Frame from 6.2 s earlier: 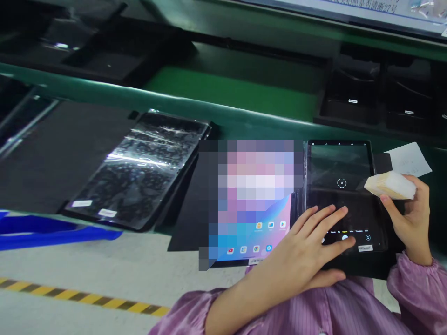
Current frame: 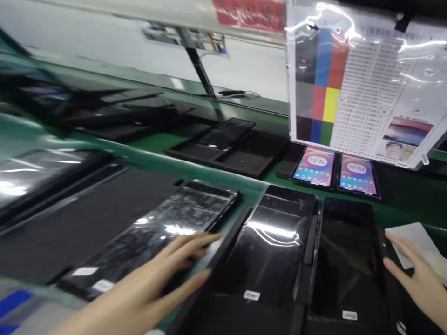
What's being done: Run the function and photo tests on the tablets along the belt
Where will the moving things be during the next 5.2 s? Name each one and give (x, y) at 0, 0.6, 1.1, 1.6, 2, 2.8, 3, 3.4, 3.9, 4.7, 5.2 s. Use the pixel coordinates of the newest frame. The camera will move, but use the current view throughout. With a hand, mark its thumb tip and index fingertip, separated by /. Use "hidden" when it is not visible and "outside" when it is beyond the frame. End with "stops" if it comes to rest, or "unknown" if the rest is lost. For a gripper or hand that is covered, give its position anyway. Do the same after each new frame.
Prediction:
black two-slot foam tray: (307, 274) (301, 293) stops
tablet with 5:42 clock: (269, 247) (278, 252) (278, 252) (272, 245) (276, 240) (280, 241) (279, 241) (276, 237) (276, 237) (276, 237) (268, 241)
tablet with 5:18 clock: (348, 261) (346, 234) (346, 234) (350, 265) (350, 257) (352, 259) (352, 259) (352, 259) (352, 259) (352, 259) (356, 260)
left hand: (216, 266)/(226, 240) (316, 209)/(315, 199) (294, 193)/(291, 185) (254, 256)/(259, 199) (259, 226)/(256, 199) (250, 325)/(246, 233) (260, 286)/(245, 224) (254, 276)/(267, 265) (274, 314)/(282, 303) (250, 202)/(252, 202) (255, 199)/(259, 203)

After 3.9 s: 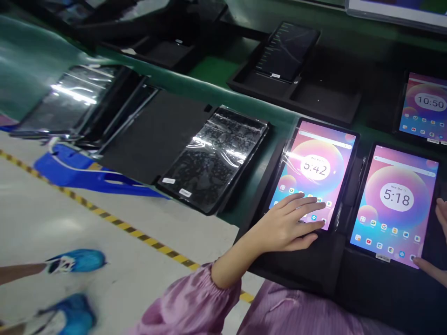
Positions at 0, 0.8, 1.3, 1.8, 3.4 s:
tablet with 5:42 clock: (313, 174) (313, 174) (305, 175) (299, 213) (302, 210)
tablet with 5:18 clock: (395, 207) (395, 207) (393, 206) (397, 249) (389, 238)
left hand: (316, 233)/(322, 226) (281, 131)/(284, 132) (287, 128)/(292, 134) (286, 164)/(290, 162) (372, 301)/(383, 297)
right hand: (413, 253)/(446, 207) (444, 219)/outside outside/(433, 173) unknown

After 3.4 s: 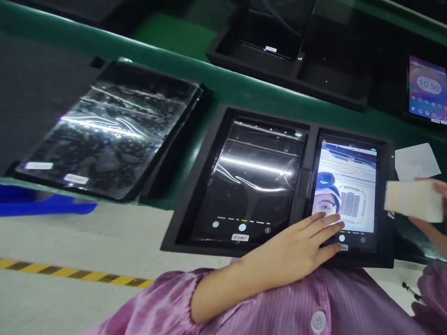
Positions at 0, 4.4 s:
black two-slot foam tray: (297, 189) (296, 164)
tablet with 5:42 clock: (253, 182) (220, 153)
tablet with 5:18 clock: (346, 195) (340, 175)
left hand: (331, 251)/(340, 246) (207, 101)/(225, 102)
right hand: (401, 217)/(412, 188) (434, 106)/(432, 104)

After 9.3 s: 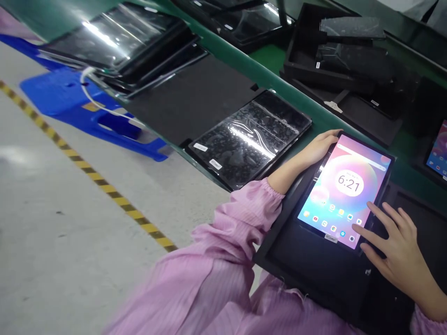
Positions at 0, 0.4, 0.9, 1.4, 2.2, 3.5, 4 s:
black two-slot foam tray: (363, 251) (363, 251) (363, 251) (363, 251) (363, 251) (358, 219) (392, 206)
tablet with 6:21 clock: (345, 190) (346, 190) (343, 187) (345, 191) (347, 189) (325, 187) hidden
right hand: (364, 240)/(353, 230) (374, 240)/(363, 230) unknown

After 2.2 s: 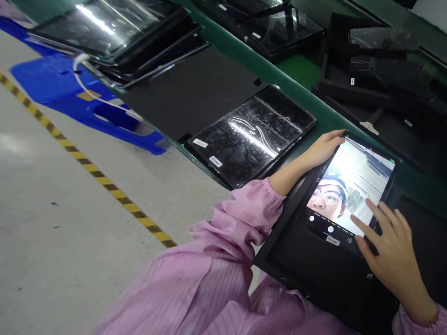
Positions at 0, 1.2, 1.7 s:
black two-slot foam tray: (367, 256) (359, 221) (394, 209)
tablet with 6:21 clock: (349, 191) (327, 188) hidden
right hand: (361, 236)/(350, 221) outside (440, 254)/outside

